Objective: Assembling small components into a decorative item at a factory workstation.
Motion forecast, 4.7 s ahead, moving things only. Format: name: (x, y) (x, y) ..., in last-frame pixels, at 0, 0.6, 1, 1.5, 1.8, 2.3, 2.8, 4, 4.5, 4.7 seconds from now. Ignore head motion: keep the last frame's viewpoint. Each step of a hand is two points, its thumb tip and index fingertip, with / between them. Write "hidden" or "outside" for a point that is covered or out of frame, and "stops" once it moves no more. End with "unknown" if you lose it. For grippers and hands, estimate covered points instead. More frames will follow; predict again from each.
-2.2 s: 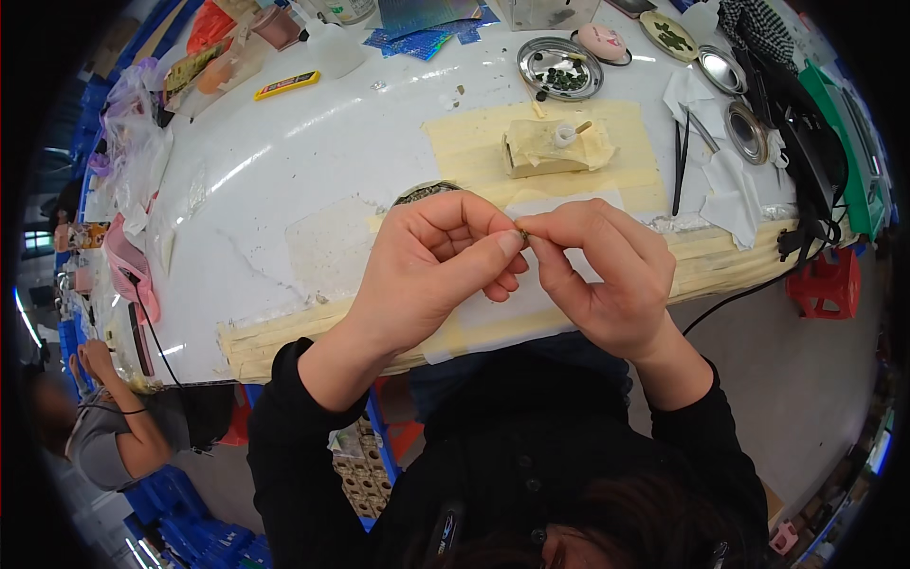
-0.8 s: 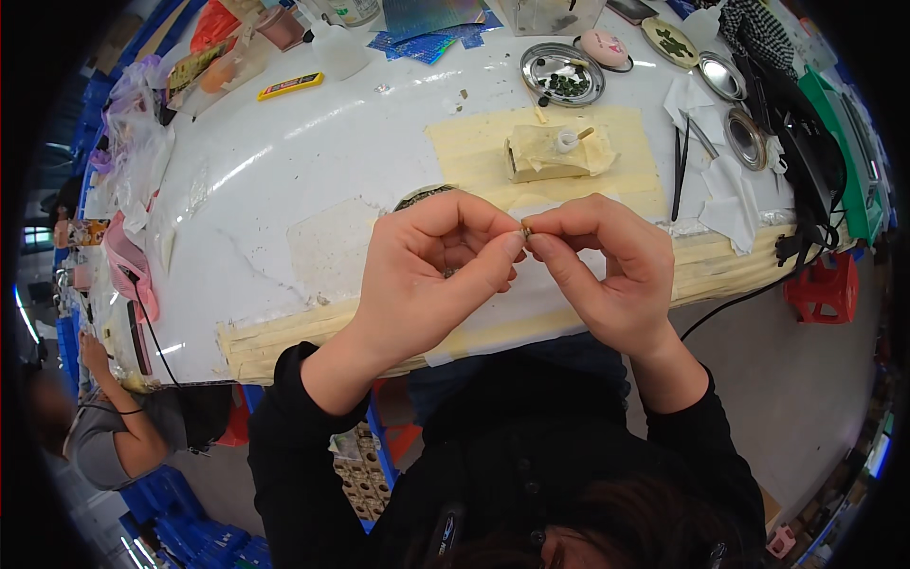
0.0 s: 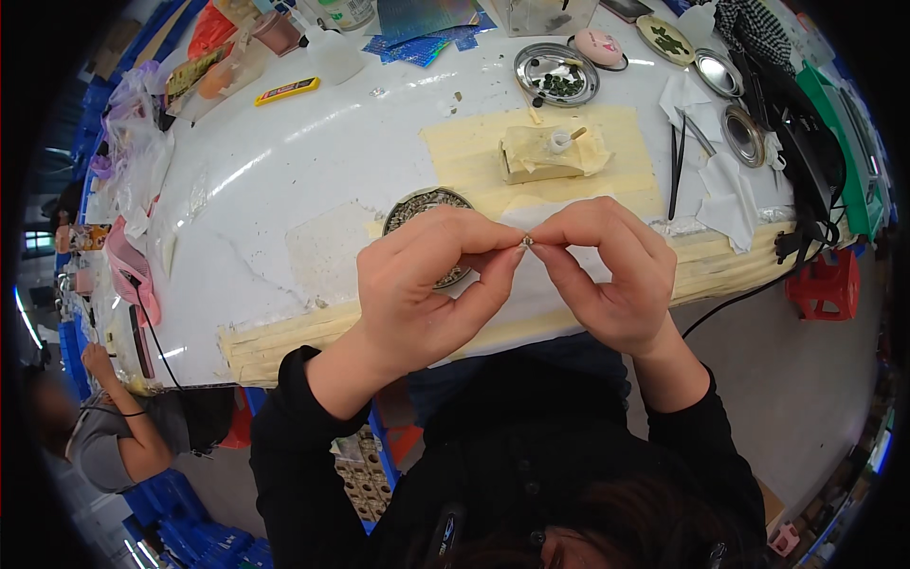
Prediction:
left hand: (507, 252)/(513, 236) (504, 232)/(506, 250) (500, 228)/(508, 242) (500, 235)/(511, 226) (501, 241)/(508, 227) (504, 238)/(513, 229) (505, 252)/(511, 230) stops

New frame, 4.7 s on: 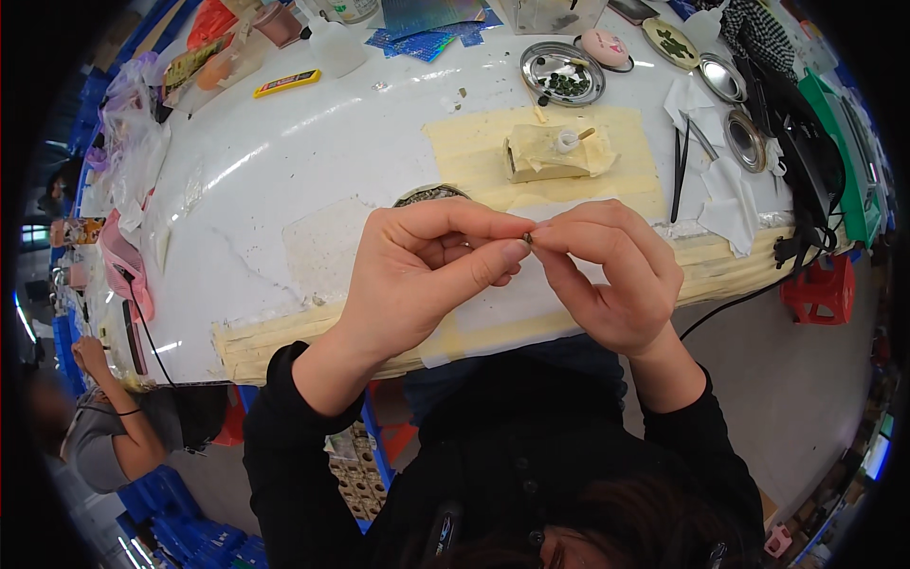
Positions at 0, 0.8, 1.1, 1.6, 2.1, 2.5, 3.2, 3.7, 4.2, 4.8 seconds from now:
left hand: (507, 253)/(523, 229) (507, 247)/(518, 230) (509, 249)/(520, 232) (510, 251)/(515, 240) (509, 249)/(513, 244) (511, 249)/(511, 247) (508, 244)/(508, 236) (508, 241)/(515, 241) (510, 241)/(515, 242) (500, 246)/(510, 235)

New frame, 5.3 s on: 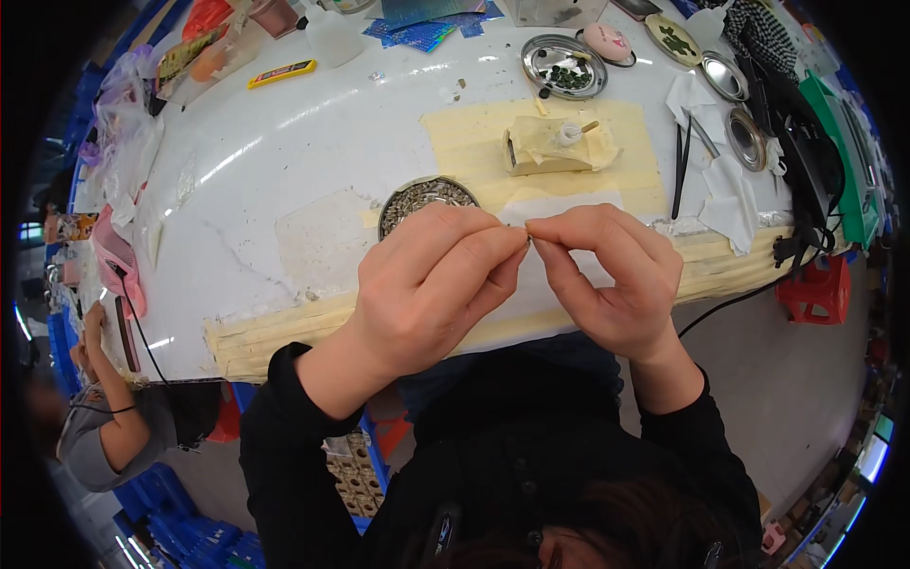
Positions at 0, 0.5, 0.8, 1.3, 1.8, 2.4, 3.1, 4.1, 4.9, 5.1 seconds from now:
right hand: (545, 240)/(544, 227) (540, 243)/(541, 232) (538, 246)/(541, 234) (570, 242)/(564, 231) (555, 250)/(551, 229) (538, 240)/(540, 229) (535, 246)/(535, 232) (534, 242)/(539, 233) (522, 243)/(534, 240) (521, 241)/(531, 234)

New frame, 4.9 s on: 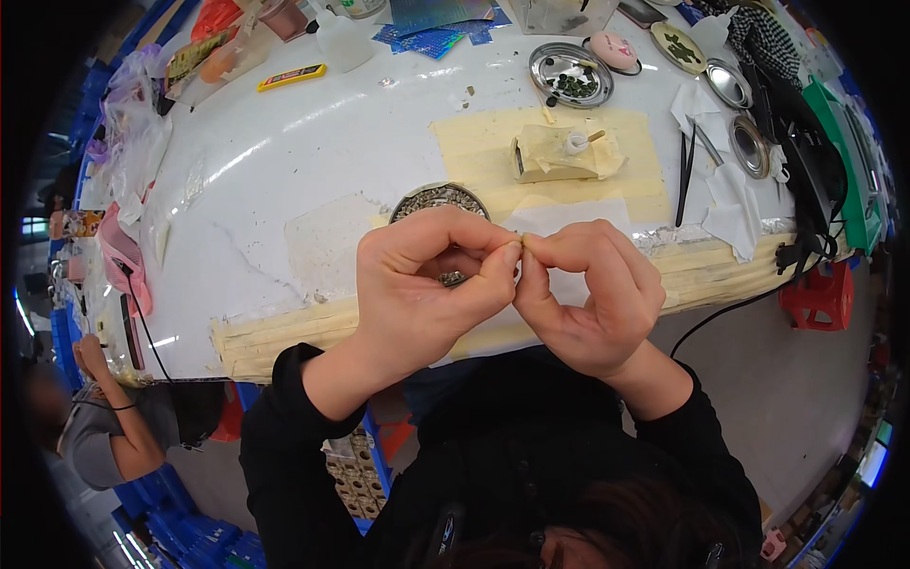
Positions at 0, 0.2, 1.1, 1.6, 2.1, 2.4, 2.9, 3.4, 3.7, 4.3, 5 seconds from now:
tiny gold-green metal ornament piece: (520, 239) (518, 236) (518, 228) (511, 227) (509, 228) (509, 220) (518, 219) (526, 225) (520, 229) (519, 226) (517, 235)
left hand: (509, 256)/(512, 246) (507, 252)/(509, 242) (504, 234)/(510, 237) (501, 231)/(503, 235) (504, 237)/(501, 245) (501, 235)/(503, 234) (498, 227)/(511, 219) (503, 233)/(512, 222) (501, 237)/(511, 227) (502, 245)/(507, 227) (503, 246)/(509, 235)
right hand: (529, 249)/(541, 246) (528, 247)/(539, 241) (540, 236)/(541, 223) (531, 236)/(534, 227) (526, 243)/(528, 232) (526, 240)/(528, 223) (539, 234)/(539, 218) (538, 230)/(540, 219) (539, 233)/(537, 218) (537, 231)/(537, 218) (539, 242)/(539, 232)

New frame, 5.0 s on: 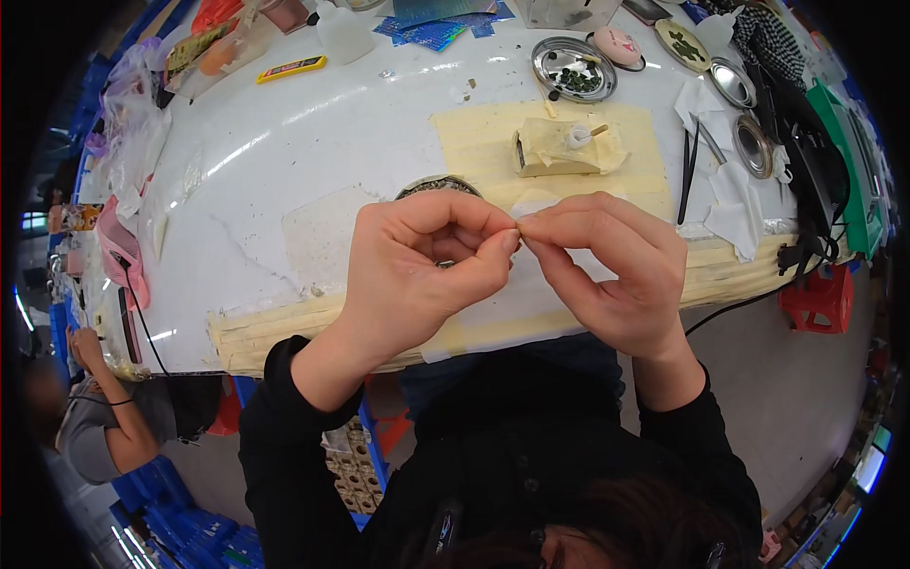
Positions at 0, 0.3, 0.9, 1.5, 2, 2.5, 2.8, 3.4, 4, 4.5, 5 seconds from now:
right hand: (540, 237)/(540, 226) (540, 233)/(539, 223) (522, 239)/(528, 230) (523, 229)/(530, 219) (534, 229)/(536, 211) (531, 238)/(534, 229) (523, 242)/(532, 237) (522, 233)/(526, 222) (538, 224)/(537, 209) (535, 227)/(533, 210) (537, 243)/(546, 228)

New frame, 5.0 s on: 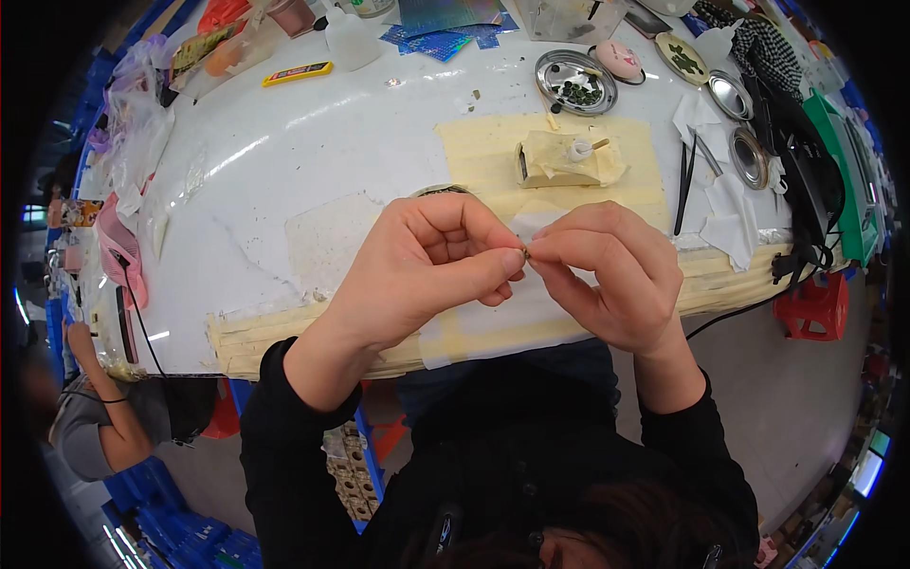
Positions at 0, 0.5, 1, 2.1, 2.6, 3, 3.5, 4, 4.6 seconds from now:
tiny gold-green metal ornament piece: (526, 253) (531, 245) (533, 250) (538, 259) (534, 245) (524, 234) (528, 235) (526, 228) (529, 239)
left hand: (510, 258)/(508, 253) (514, 253)/(512, 246) (511, 267)/(511, 252) (524, 261)/(522, 260) (516, 248)/(524, 242) (508, 236)/(517, 227) (508, 244)/(515, 230) (508, 239)/(516, 224) (516, 248)/(516, 232)
right hand: (539, 253)/(549, 239) (542, 248)/(551, 234) (543, 251)/(552, 237) (538, 259)/(551, 246) (545, 243)/(550, 237) (542, 242)/(538, 227) (543, 246)/(535, 228) (540, 243)/(535, 224) (542, 242)/(547, 230)

